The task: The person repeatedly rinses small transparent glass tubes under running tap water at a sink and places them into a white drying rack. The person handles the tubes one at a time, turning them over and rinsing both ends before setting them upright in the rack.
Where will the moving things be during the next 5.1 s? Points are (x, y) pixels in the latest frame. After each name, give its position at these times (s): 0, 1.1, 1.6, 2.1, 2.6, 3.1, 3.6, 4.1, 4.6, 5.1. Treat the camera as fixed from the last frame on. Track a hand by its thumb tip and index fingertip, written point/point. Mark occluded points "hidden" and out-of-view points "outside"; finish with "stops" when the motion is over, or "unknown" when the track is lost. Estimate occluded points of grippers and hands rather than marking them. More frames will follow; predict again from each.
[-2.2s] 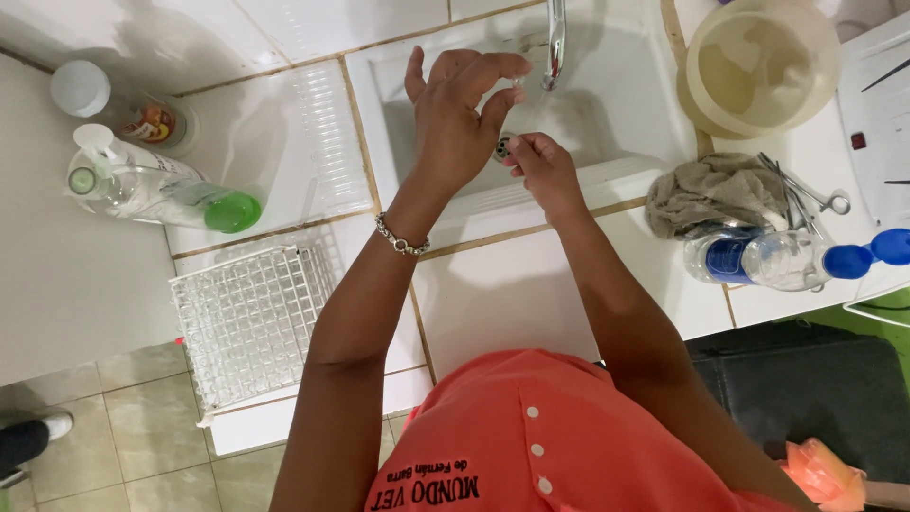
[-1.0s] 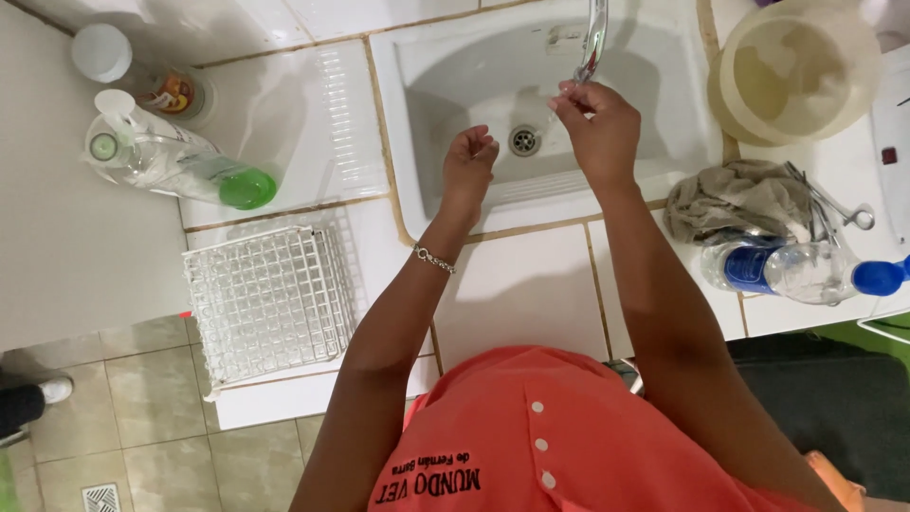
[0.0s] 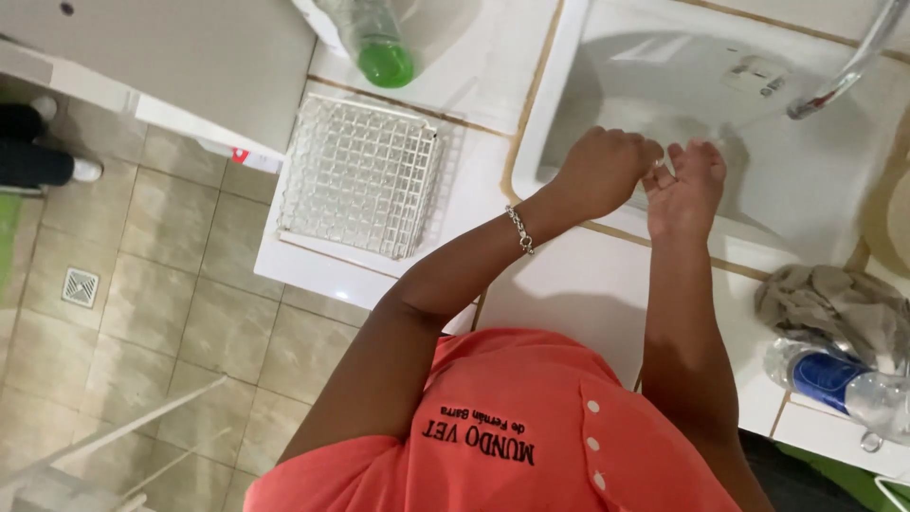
small clear glass tube: (664, 162) (410, 142) (403, 135) hidden hidden hidden hidden hidden hidden hidden
small clear glass tube: (497, 123) (497, 123) (492, 128) (678, 140) (726, 144) (745, 128) (772, 126) (774, 126) (755, 130) (750, 135)
left hand: (645, 162)/(653, 162) (415, 146)/(407, 135) (414, 150)/(405, 141) (478, 164)/(470, 147) (708, 155)/(718, 130) (732, 137)/(744, 130) (689, 174)/(675, 175) (686, 174)/(677, 168) (737, 120)/(735, 142) (740, 142)/(738, 137)
right hand: (700, 137)/(702, 146) (552, 148)/(550, 136) (503, 144)/(508, 132) (672, 161)/(677, 148) (719, 159)/(727, 149) (726, 152)/(738, 137) (742, 132)/(749, 127) (744, 128)/(760, 132) (755, 143)/(781, 144) (709, 178)/(729, 169)

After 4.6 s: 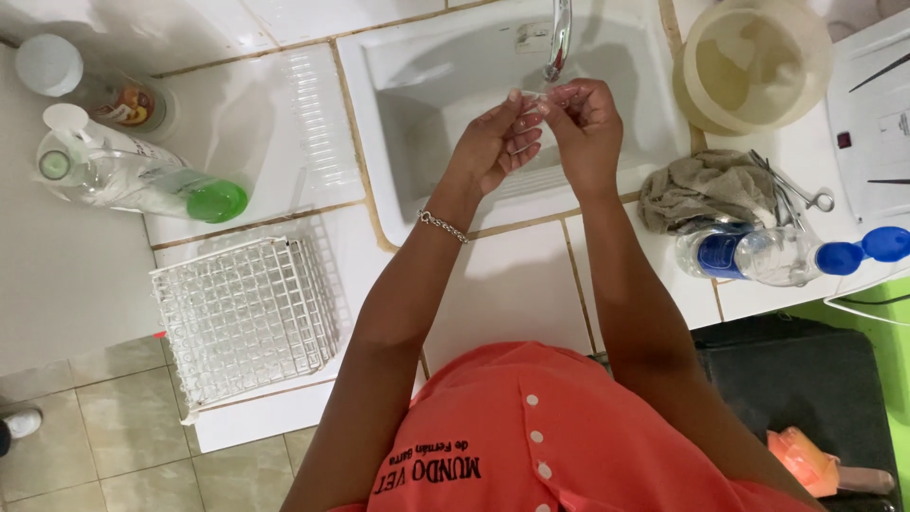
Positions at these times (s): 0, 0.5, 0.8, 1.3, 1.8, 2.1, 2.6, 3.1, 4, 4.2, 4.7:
small clear glass tube: (535, 97) (540, 98) (540, 121) (531, 121) (477, 131) (460, 154) (292, 257) (248, 281) hidden hidden hidden
small clear glass tube: (340, 181) (340, 181) (340, 181) (340, 181) (340, 181) (340, 181) (340, 181) (335, 186) (537, 94) stops
left hand: (520, 93)/(535, 107) (539, 105)/(538, 99) (534, 97)/(539, 98) (515, 129)/(507, 142) (474, 140)/(474, 123) (455, 159)/(457, 140) (312, 240)/(299, 225) (263, 271)/(241, 267) (417, 216)/(404, 204) (502, 150)/(492, 133) (531, 93)/(531, 82)
right hand: (544, 105)/(562, 96) (537, 143)/(549, 127) (542, 135)/(553, 118) (527, 125)/(521, 106) (472, 133)/(494, 102) (478, 121)/(476, 103) (366, 178)/(355, 170) (356, 189)/(354, 176) (532, 118)/(536, 110) (531, 118)/(535, 107) (545, 116)/(548, 104)

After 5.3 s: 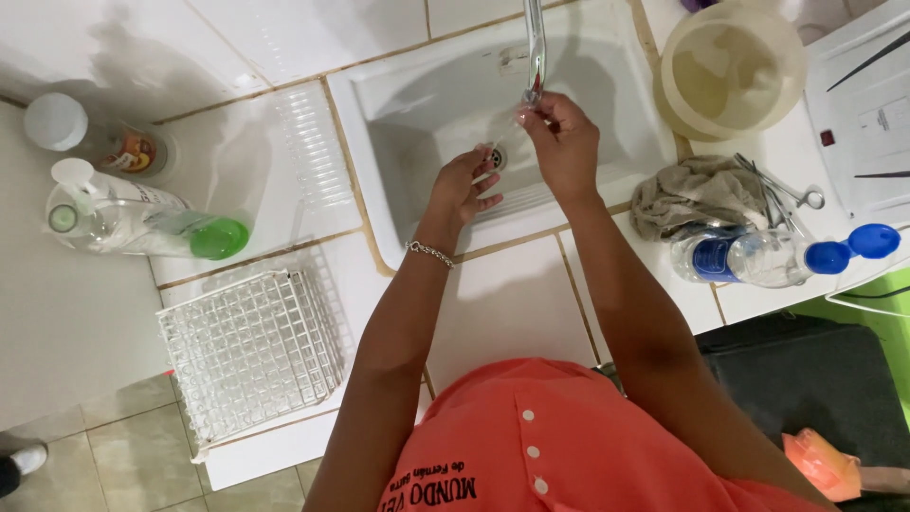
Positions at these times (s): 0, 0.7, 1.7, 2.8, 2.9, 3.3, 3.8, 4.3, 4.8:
small clear glass tube: (528, 110) (531, 118) (487, 135) (465, 152) (473, 168) (447, 191) (242, 332) (252, 321) (250, 328)
left hand: (482, 144)/(492, 153) (481, 145)/(490, 151) (471, 140)/(471, 135) (469, 157)/(469, 145) (474, 168)/(476, 155) (452, 199)/(452, 188) (262, 313)/(243, 304) (270, 319)/(256, 312) (271, 324)/(269, 327)
right hand: (517, 115)/(521, 108) (546, 125)/(534, 128) (506, 121)/(508, 123) (486, 142)/(479, 132) (491, 141)/(482, 134) (474, 150)/(466, 146) (364, 219)/(358, 212) (353, 226)/(345, 217) (348, 207)/(342, 202)

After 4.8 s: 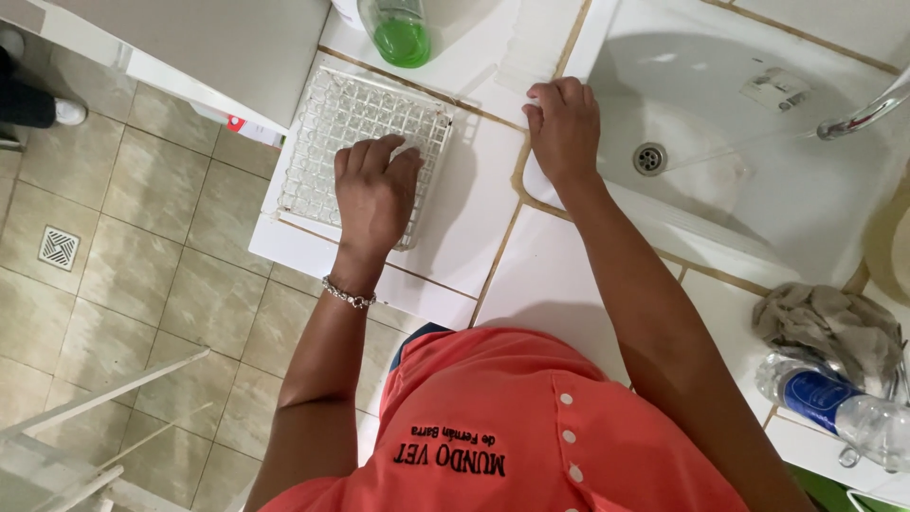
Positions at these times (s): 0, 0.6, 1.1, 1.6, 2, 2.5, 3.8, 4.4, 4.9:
small clear glass tube: (520, 88) (676, 126) (782, 138) (801, 134) (767, 145) (764, 139) (758, 147) (778, 102) (803, 95)
left hand: (414, 156)/(413, 157) (525, 175)/(521, 170) (730, 148)/(762, 117) (737, 165)/(735, 160) (775, 132)/(773, 125) (769, 142)/(793, 137) (695, 155)/(696, 145) (778, 95)/(795, 90) (793, 88)/(804, 88)
right hand: (532, 104)/(533, 96) (686, 145)/(689, 135) (771, 138)/(774, 131) (792, 140)/(795, 131) (755, 163)/(774, 152) (771, 150)/(748, 149) (778, 139)/(825, 142) (746, 154)/(732, 158) (723, 159)/(723, 161)

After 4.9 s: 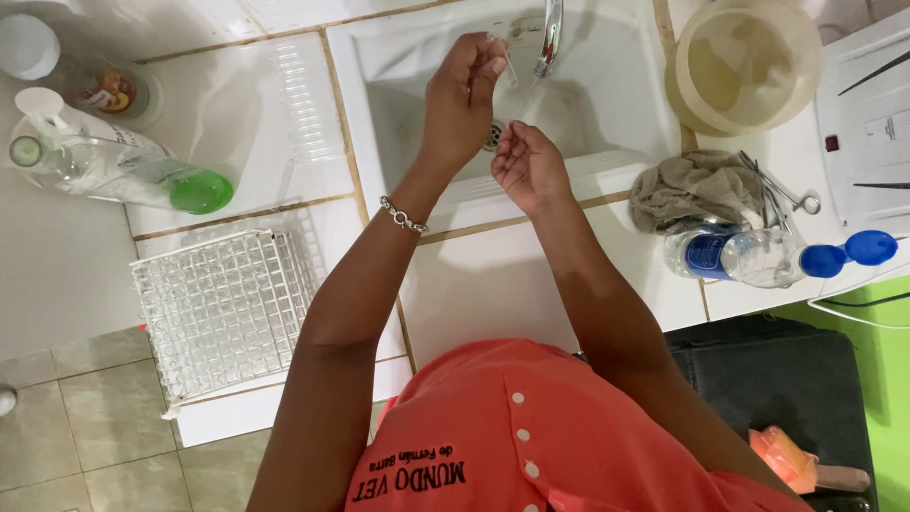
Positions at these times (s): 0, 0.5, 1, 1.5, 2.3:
small clear glass tube: (505, 61) (529, 102) (529, 98) (507, 79) (495, 138)
left hand: (493, 62)/(500, 57) (519, 97)/(523, 102) (522, 90)/(524, 100) (497, 72)/(492, 52) (483, 143)/(487, 119)
right hand: (513, 125)/(514, 127) (529, 108)/(536, 90) (535, 98)/(538, 86) (518, 136)/(533, 108) (495, 144)/(501, 114)

